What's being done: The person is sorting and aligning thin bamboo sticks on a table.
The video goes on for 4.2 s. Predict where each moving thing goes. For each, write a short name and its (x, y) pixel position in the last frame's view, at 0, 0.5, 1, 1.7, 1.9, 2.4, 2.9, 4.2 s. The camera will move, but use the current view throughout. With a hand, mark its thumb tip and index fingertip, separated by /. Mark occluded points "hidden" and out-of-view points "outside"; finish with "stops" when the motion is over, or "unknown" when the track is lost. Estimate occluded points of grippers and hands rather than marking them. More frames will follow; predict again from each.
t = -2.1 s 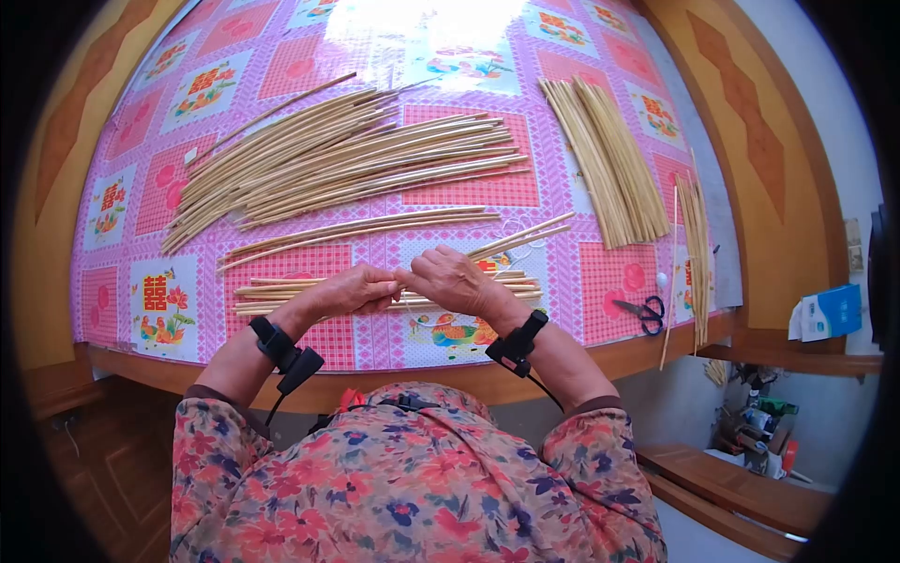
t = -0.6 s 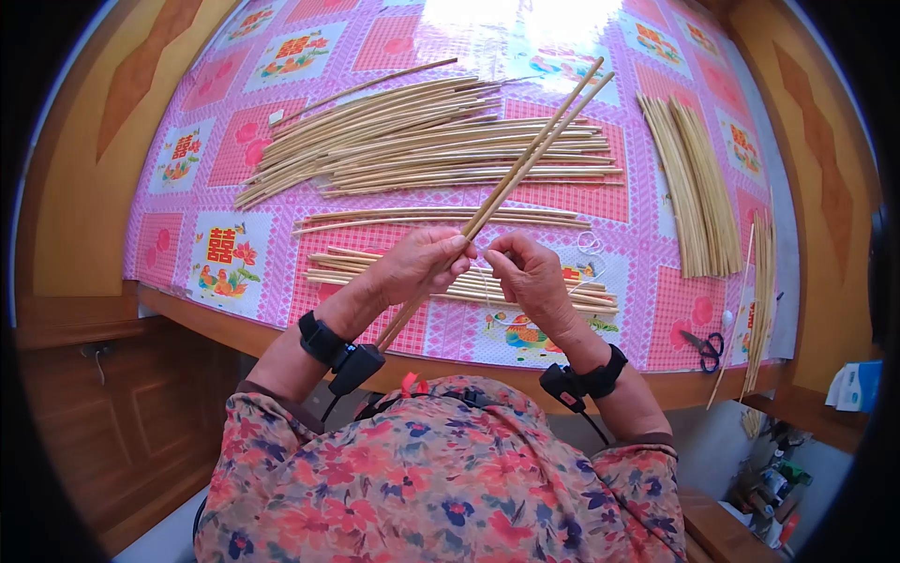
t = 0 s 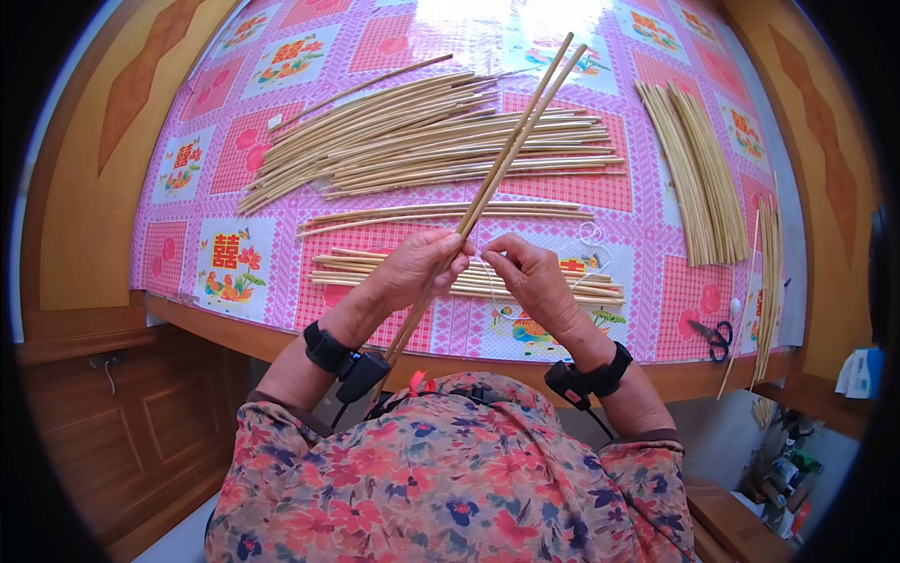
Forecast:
pair of bamboo sticks: (461, 236) (461, 238) (462, 241) (467, 260) (468, 264) (475, 276) (483, 285) (476, 240)
white string with needle: (579, 253) (579, 251) (575, 250) (569, 253) (568, 253) (561, 253) (556, 264) (473, 282)
left hand: (456, 230)/(472, 249) (456, 232)/(470, 251) (455, 236)/(469, 255) (461, 262)/(473, 279) (464, 264)/(476, 282) (475, 282)/(479, 300) (483, 290)/(481, 309) (477, 244)/(470, 252)
right hand: (490, 254)/(493, 250) (493, 260)/(485, 253) (492, 263)/(481, 256) (488, 280)/(486, 275) (488, 281)/(488, 278) (500, 288)/(494, 284) (501, 294)/(495, 291) (507, 250)/(516, 238)

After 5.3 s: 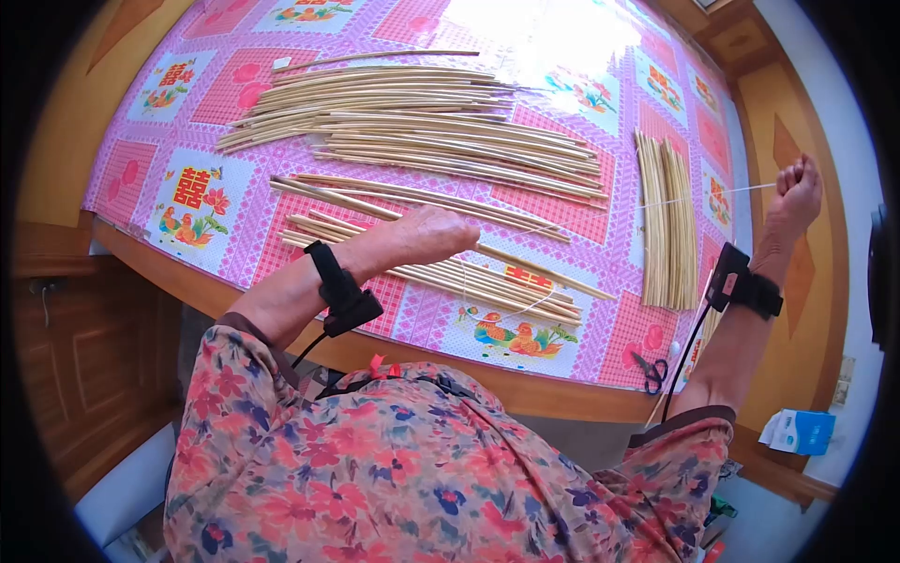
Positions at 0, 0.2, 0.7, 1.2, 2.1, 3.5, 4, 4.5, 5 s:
white string with needle: (619, 211) (541, 272) (512, 275) (521, 222) (549, 199) (559, 202) stops
left hand: (468, 242)/(462, 238) (485, 239)/(476, 233) (482, 251)/(470, 240) (469, 241)/(456, 237) (464, 242)/(452, 237) (454, 242)/(443, 240) (448, 245)/(439, 240) (447, 240)/(449, 229) (450, 239)/(449, 234)
right hand: (797, 146)/(790, 143) (558, 209)/(556, 194) (496, 245)/(501, 243) (631, 161)/(634, 147) (571, 165)/(574, 169) (514, 173)/(514, 176) (511, 175)/(508, 180) stops

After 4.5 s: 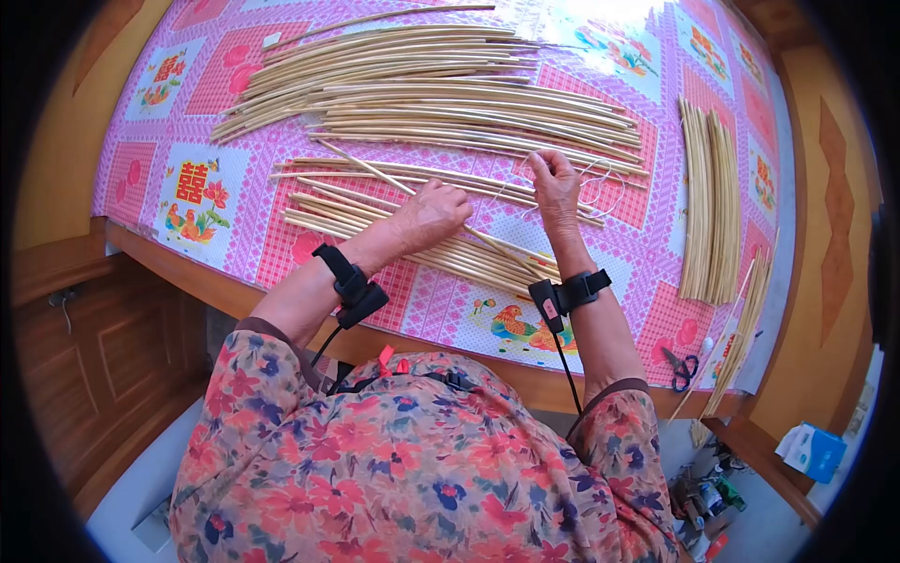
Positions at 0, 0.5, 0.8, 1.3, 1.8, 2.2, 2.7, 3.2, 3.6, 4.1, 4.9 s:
pair of bamboo sticks: (444, 214) (454, 222) (457, 220) (455, 224) (458, 227) (458, 227) (458, 227) hidden hidden hidden hidden
white string with needle: (585, 183) (589, 179) (588, 179) (584, 179) (583, 177) (589, 182) (560, 197) (580, 192) (581, 187) (578, 181) (611, 239)
left hand: (460, 225)/(463, 213) (465, 224)/(463, 218) (461, 218)/(473, 203) (467, 250)/(482, 224) (467, 265)/(477, 225) (477, 276)/(482, 222) unknown
right hand: (531, 151)/(530, 156) (530, 147)/(529, 149) (529, 146)/(530, 149) (526, 139)/(526, 142) (523, 131)/(524, 134) (537, 176)/(542, 165) (517, 246)/(522, 241) (554, 188)/(553, 193) (545, 146)/(533, 150) (501, 124)/(490, 129) (661, 261)/(661, 256)

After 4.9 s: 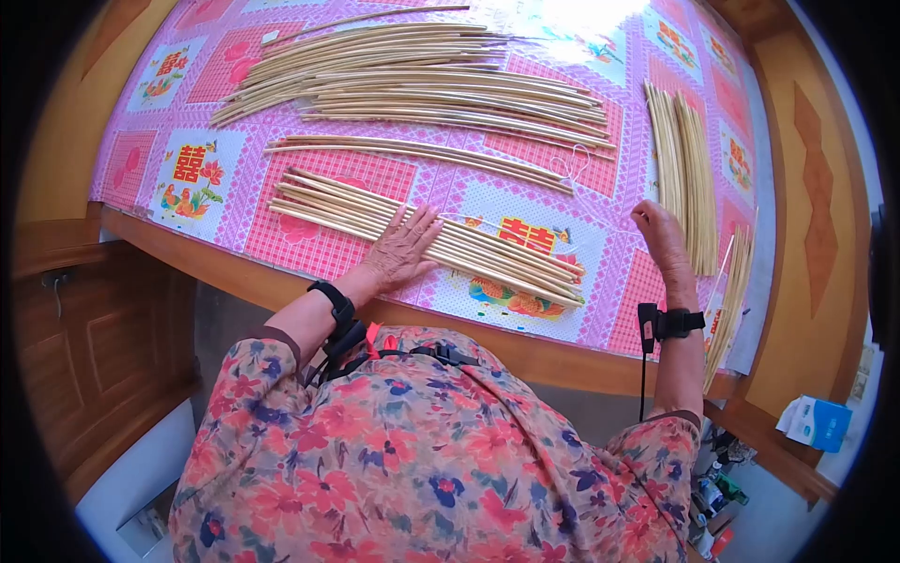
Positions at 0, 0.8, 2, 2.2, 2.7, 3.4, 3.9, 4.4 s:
white string with needle: (579, 200) (559, 227) (553, 190) (552, 192) (575, 195) (631, 160) (575, 191) (504, 224)
small bunch of bamboo sticks: (422, 152) (422, 152) (416, 149) (417, 149) (423, 133) (431, 133) (424, 127) (429, 122)
right hand: (630, 216)/(630, 212) (495, 274)/(499, 274) (518, 201)/(521, 200) (518, 198)/(521, 196) (515, 189)/(517, 188) (781, 233)/(783, 232) (584, 198)/(586, 196) (581, 136)/(581, 133)

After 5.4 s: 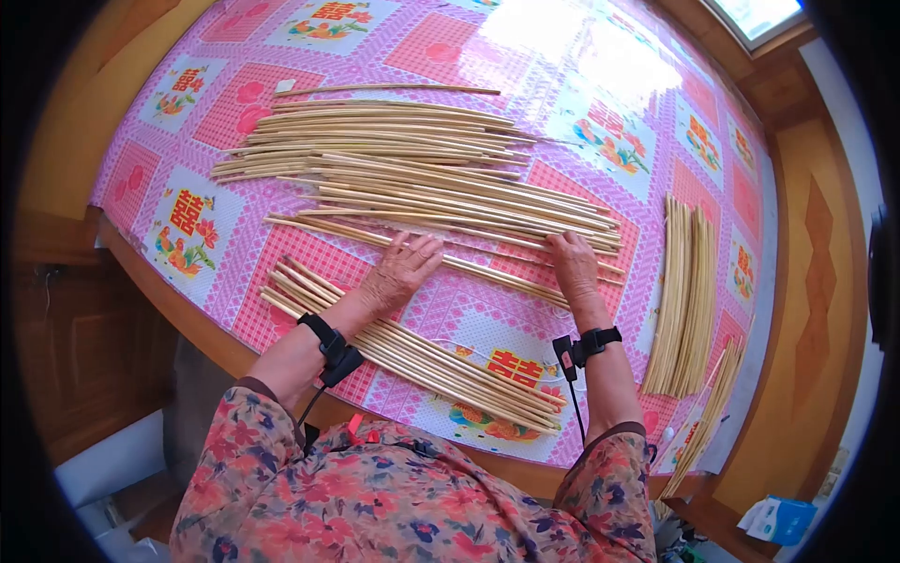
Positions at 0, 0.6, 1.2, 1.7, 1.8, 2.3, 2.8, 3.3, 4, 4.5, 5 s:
pair of bamboo sticks: hidden hidden hidden (450, 195) (453, 201) (449, 214) (406, 232) (402, 339) (432, 378) (414, 373) (395, 363)
left hand: (418, 267)/(436, 249) (423, 296)/(433, 282) (425, 304)/(437, 292) (422, 311)/(435, 300) (422, 311)/(434, 299) (425, 311)/(436, 299) (428, 265)/(445, 260) (422, 340)/(441, 347) (400, 354)/(422, 352) (400, 363)/(420, 362) (363, 344)/(387, 348)
right hand: (553, 244)/(551, 239) (546, 242)/(549, 242) (541, 226)/(539, 222) (537, 231)/(534, 227) (540, 230)/(536, 225) (530, 232)/(527, 228) (521, 301)/(520, 298) (510, 390)/(506, 379) (464, 399)/(460, 385) (451, 384)/(451, 377) (477, 396)/(478, 389)

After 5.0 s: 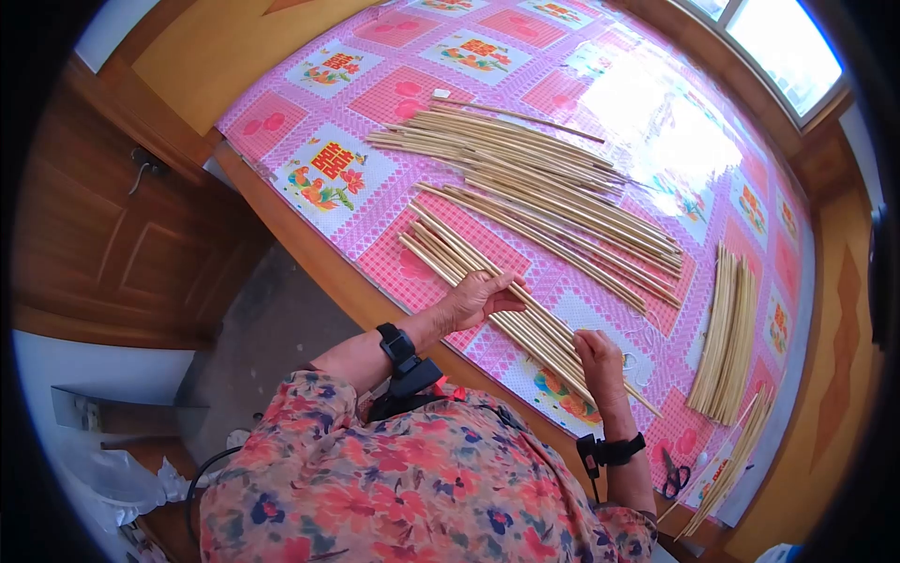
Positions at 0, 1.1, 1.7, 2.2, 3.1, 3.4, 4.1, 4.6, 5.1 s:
pair of bamboo sticks: (523, 296) (547, 280) (581, 271) (563, 276) (578, 300) (574, 303) (548, 290) stops
left hand: (508, 270)/(522, 280) (546, 270)/(561, 275) (549, 250)/(568, 251) (523, 241)/(533, 239) (516, 254)/(527, 259) (524, 260)/(534, 267) (529, 263)/(539, 270) (537, 269)/(545, 280) (542, 270)/(550, 278)
right hand: (578, 338)/(578, 335) (573, 296)/(576, 293) (646, 285)/(636, 283) (615, 310)/(590, 319) (640, 328)/(632, 320) (639, 335)/(630, 331) (644, 352)/(637, 348) stops

